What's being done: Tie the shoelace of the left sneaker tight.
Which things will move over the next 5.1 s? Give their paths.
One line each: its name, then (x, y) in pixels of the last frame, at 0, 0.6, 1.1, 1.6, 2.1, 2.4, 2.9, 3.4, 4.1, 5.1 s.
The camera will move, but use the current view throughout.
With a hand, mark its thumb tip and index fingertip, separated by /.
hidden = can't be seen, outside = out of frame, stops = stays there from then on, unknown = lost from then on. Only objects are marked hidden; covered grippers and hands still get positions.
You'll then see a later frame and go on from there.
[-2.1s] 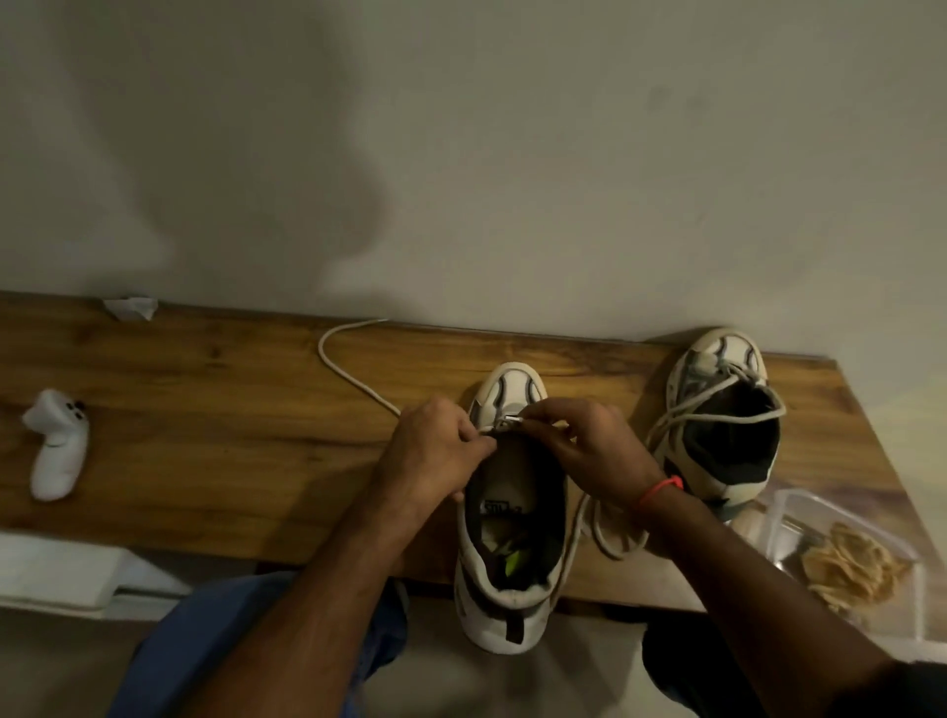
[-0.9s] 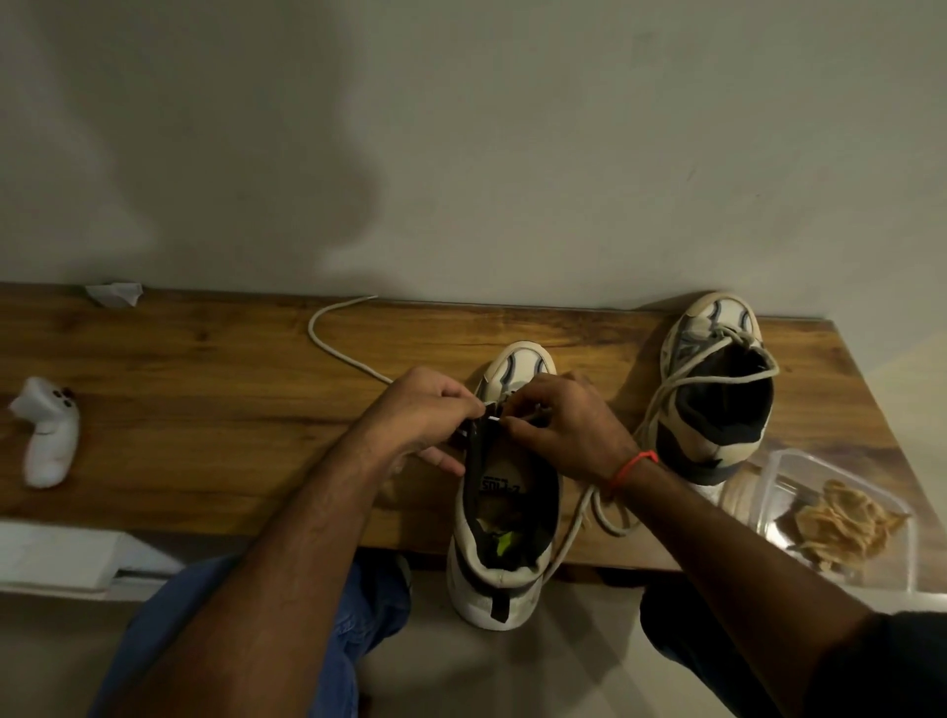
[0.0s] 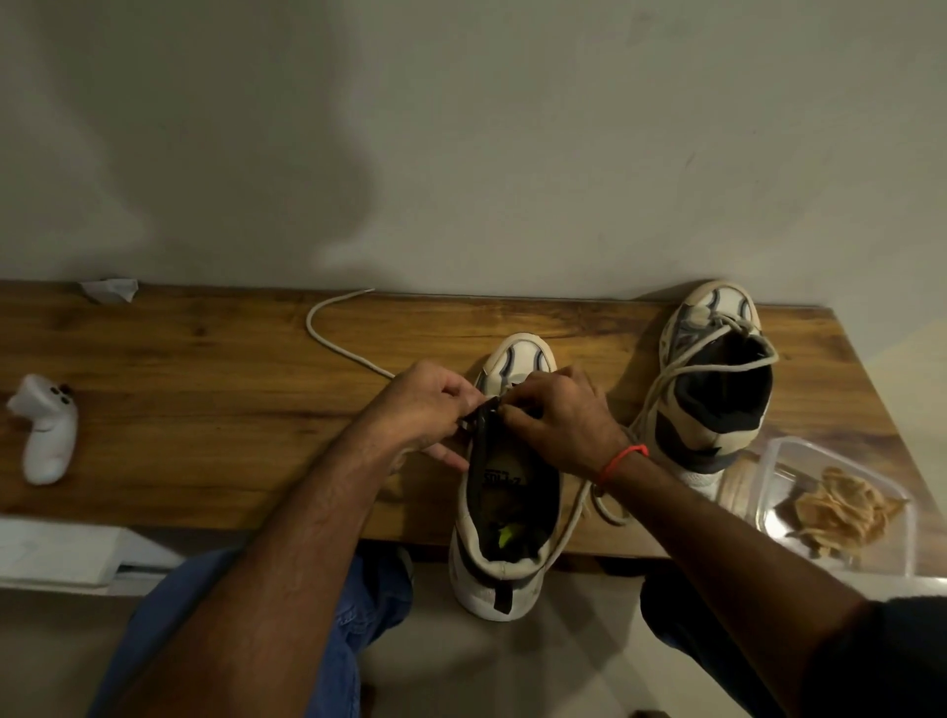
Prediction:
off-white shoelace: (502, 400) (481, 396) (467, 387) (478, 376) (475, 400) (468, 398) (494, 378) (508, 381) stops
left hand: (477, 402)/(491, 403) (465, 377)/(468, 385) (349, 284)/(364, 287) (442, 312)/(450, 321) (468, 387)/(463, 399) (424, 372)/(420, 378) (479, 325)/(497, 326) (438, 308)/(438, 290) (499, 345)/(493, 331) (362, 282)/(374, 262)
right hand: (498, 405)/(495, 402) (480, 406)/(490, 385) (479, 431)/(494, 391) (484, 428)/(496, 385) (487, 427)/(498, 385) (490, 426)/(497, 382) (485, 415)/(498, 369) (527, 362)/(536, 338) (519, 356)/(529, 307) (555, 337)/(535, 303)

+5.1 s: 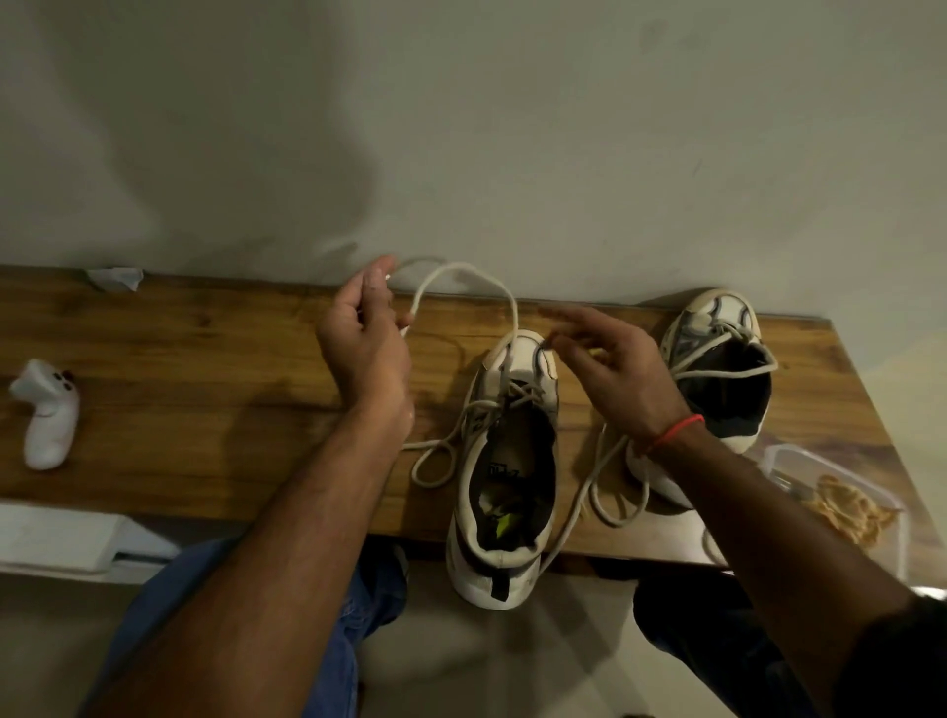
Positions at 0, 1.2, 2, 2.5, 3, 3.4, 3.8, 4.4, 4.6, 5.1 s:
off-white shoelace: (516, 385) (523, 387) (509, 383) (510, 383) (512, 383) (508, 383) (518, 381) (512, 376) (512, 374) (517, 359)
left hand: (371, 278)/(384, 258) (525, 395)/(524, 392) (505, 395)/(455, 341) (507, 391)/(451, 353) (509, 393)/(467, 378) (483, 363)/(477, 381) (489, 394)/(491, 388) (471, 386)/(473, 387) (492, 355)/(483, 362) (513, 307)/(538, 358)
right hand: (560, 338)/(541, 304) (546, 395)/(540, 402) (551, 382)/(547, 355) (550, 394)/(529, 380) (564, 387)/(545, 380) (554, 390)/(543, 364) (555, 385)/(543, 378) (562, 375)/(556, 374) (568, 338)/(561, 345) (542, 360)/(520, 367)

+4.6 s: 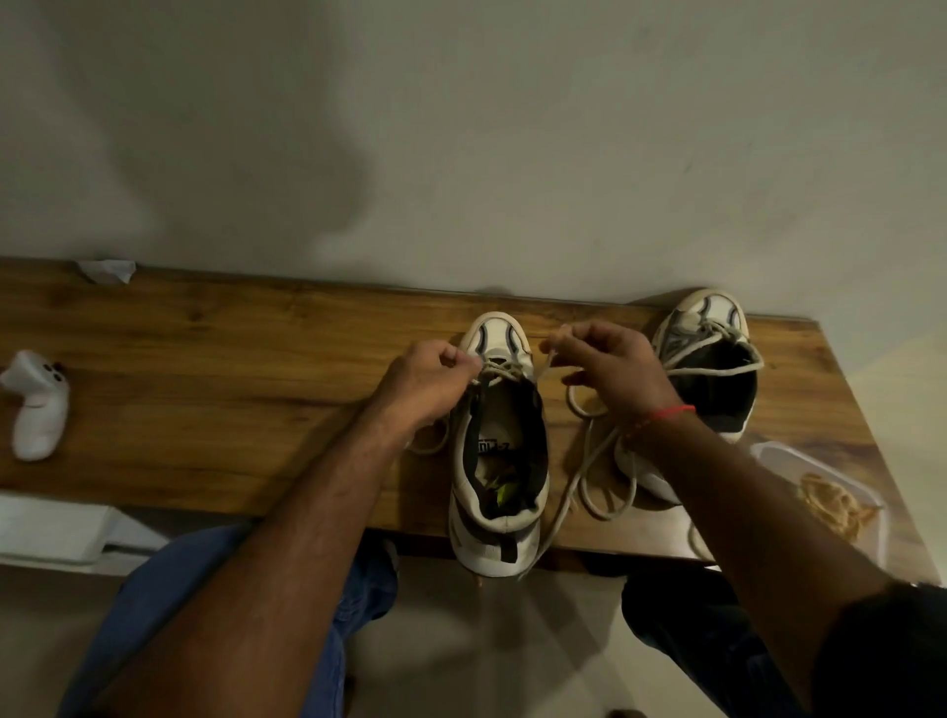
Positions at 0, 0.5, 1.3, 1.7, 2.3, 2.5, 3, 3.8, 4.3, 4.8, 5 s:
off-white shoelace: (503, 370) (507, 355) (528, 337) (529, 378) (496, 383) (497, 384) (500, 385) (470, 378) (456, 384) (463, 370) (460, 378)
left hand: (483, 351)/(474, 358) (503, 303)/(528, 353) (528, 358)/(540, 362) (507, 364)/(474, 371) (473, 383)/(482, 381) (473, 383)/(482, 381) (479, 382)/(489, 381) (430, 336)/(433, 349) (358, 272)/(373, 271) (333, 250)/(357, 262) (325, 277)/(350, 285)
right hand: (558, 335)/(551, 342) (530, 355)/(509, 362) (518, 341)/(506, 320) (644, 310)/(623, 267) (504, 385)/(500, 376) (504, 388)/(499, 376) (499, 392)/(499, 381) (478, 406)/(491, 386) stops

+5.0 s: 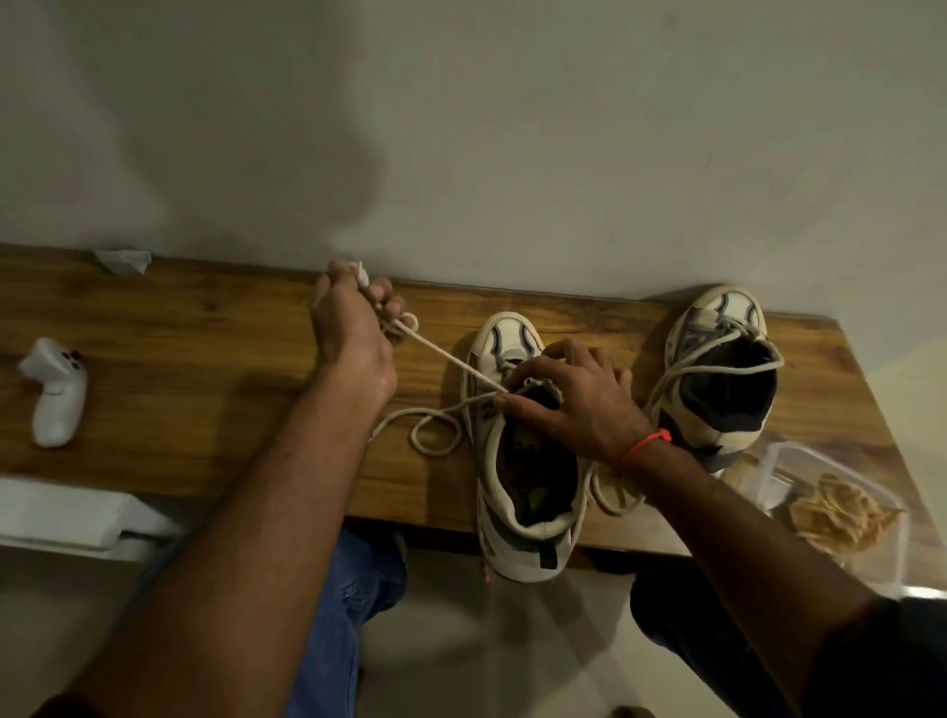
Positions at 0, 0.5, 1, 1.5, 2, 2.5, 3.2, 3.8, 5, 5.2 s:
off-white shoelace: (473, 372) (506, 385) (520, 360) (526, 372) (523, 372) (526, 372) (523, 369) (517, 379) (528, 373) (530, 373)
left hand: (341, 269)/(366, 276) (471, 404)/(478, 400) (524, 316)/(514, 327) (493, 305)/(497, 303) (487, 302)/(493, 292) (494, 309)/(502, 298) (520, 313)/(526, 303) (523, 354)/(525, 346) (540, 382)/(536, 380) (544, 387)/(537, 382)
right hand: (500, 403)/(508, 384) (532, 363)/(520, 365) (518, 361)/(511, 373) (601, 313)/(582, 315) (596, 308)/(588, 307) (558, 332)/(546, 335) (541, 334)/(536, 337) (535, 376)/(551, 383) (559, 389)/(550, 384) (556, 386)/(552, 389)

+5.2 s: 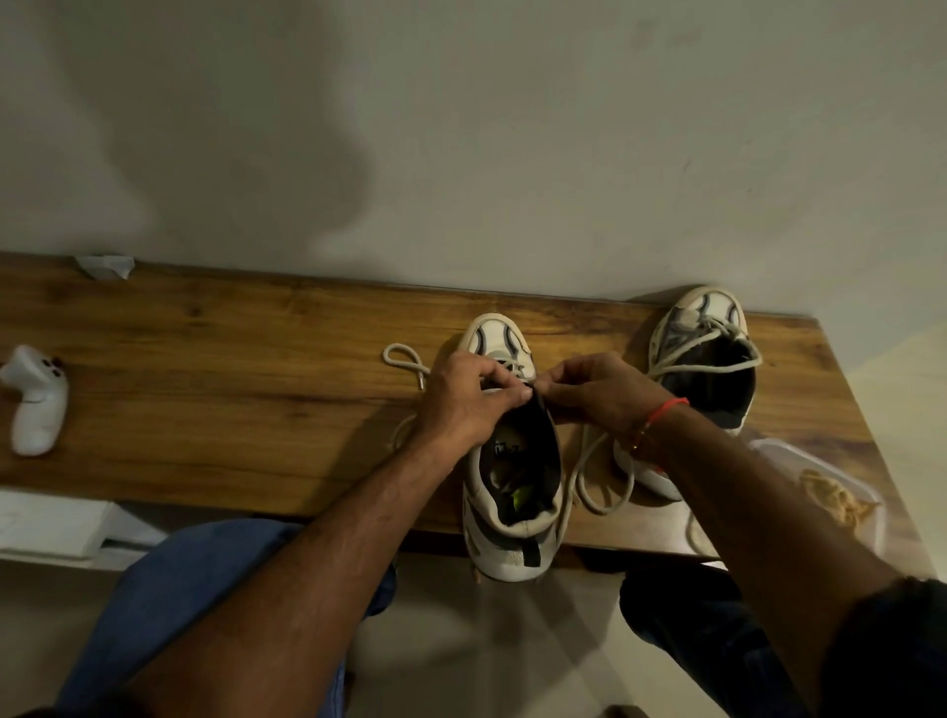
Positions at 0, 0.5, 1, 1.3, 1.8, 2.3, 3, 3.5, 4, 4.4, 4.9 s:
off-white shoelace: (513, 375) (505, 379) (503, 376) (515, 379) (511, 375) (506, 380) (507, 379) (555, 322) (634, 351) (646, 344) (529, 403)
left hand: (528, 388)/(521, 383) (508, 400)/(479, 344) (509, 396)/(461, 333) (518, 397)/(465, 339) (510, 390)/(471, 349) (459, 388)/(454, 392) (470, 292)/(476, 275) outside outside outside (476, 280)/(497, 269)
right hand: (539, 387)/(536, 390) (595, 345)/(591, 314) (551, 386)/(538, 355) (629, 350)/(628, 321) (549, 393)/(538, 363) (556, 384)/(554, 391) (556, 317)/(561, 301) (653, 7)/outside unknown

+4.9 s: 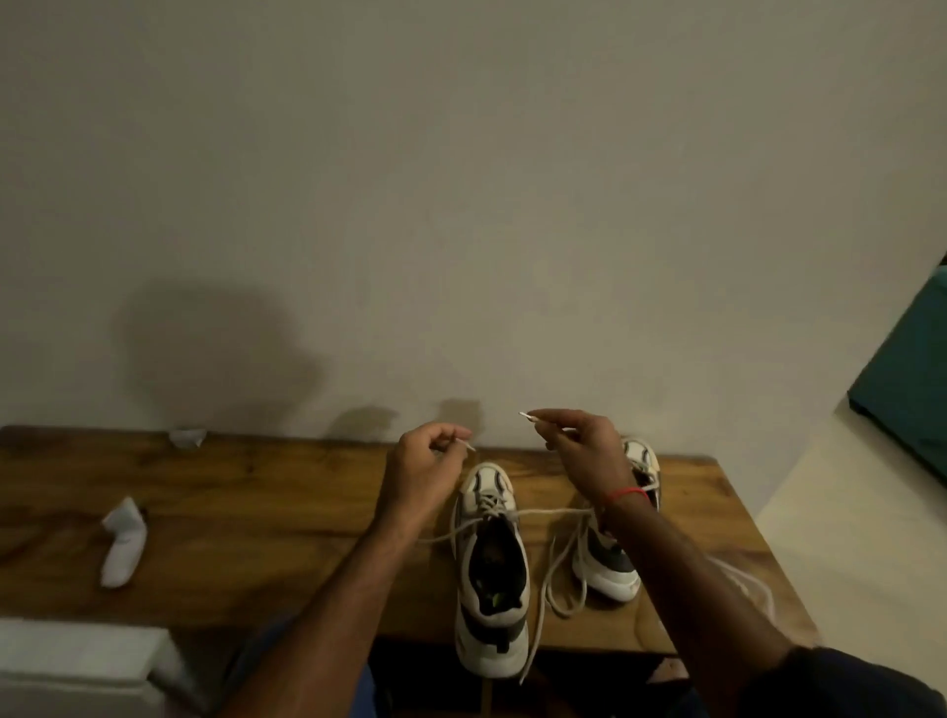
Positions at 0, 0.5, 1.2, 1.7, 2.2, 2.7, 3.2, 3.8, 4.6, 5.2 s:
off-white shoelace: (493, 509) (490, 504) (483, 515) (485, 511) (465, 524) (469, 512) (486, 521) (498, 522) (482, 511) (491, 511)
left hand: (460, 440)/(471, 434) (496, 521)/(470, 520) (468, 525)/(476, 524) (476, 522)/(477, 525) (385, 442)/(393, 451) (398, 449)/(416, 468) (473, 526)/(463, 522) (503, 495)/(506, 483) (456, 461)/(465, 460) (455, 466)/(436, 451)
right hand: (538, 426)/(529, 417) (506, 494)/(503, 490) (483, 532)/(485, 529) (483, 525)/(485, 517) (478, 535)/(484, 522) (482, 536)/(484, 520) (506, 545)/(491, 505) (504, 494)/(494, 502) (499, 500)/(497, 478) (509, 505)/(505, 506)

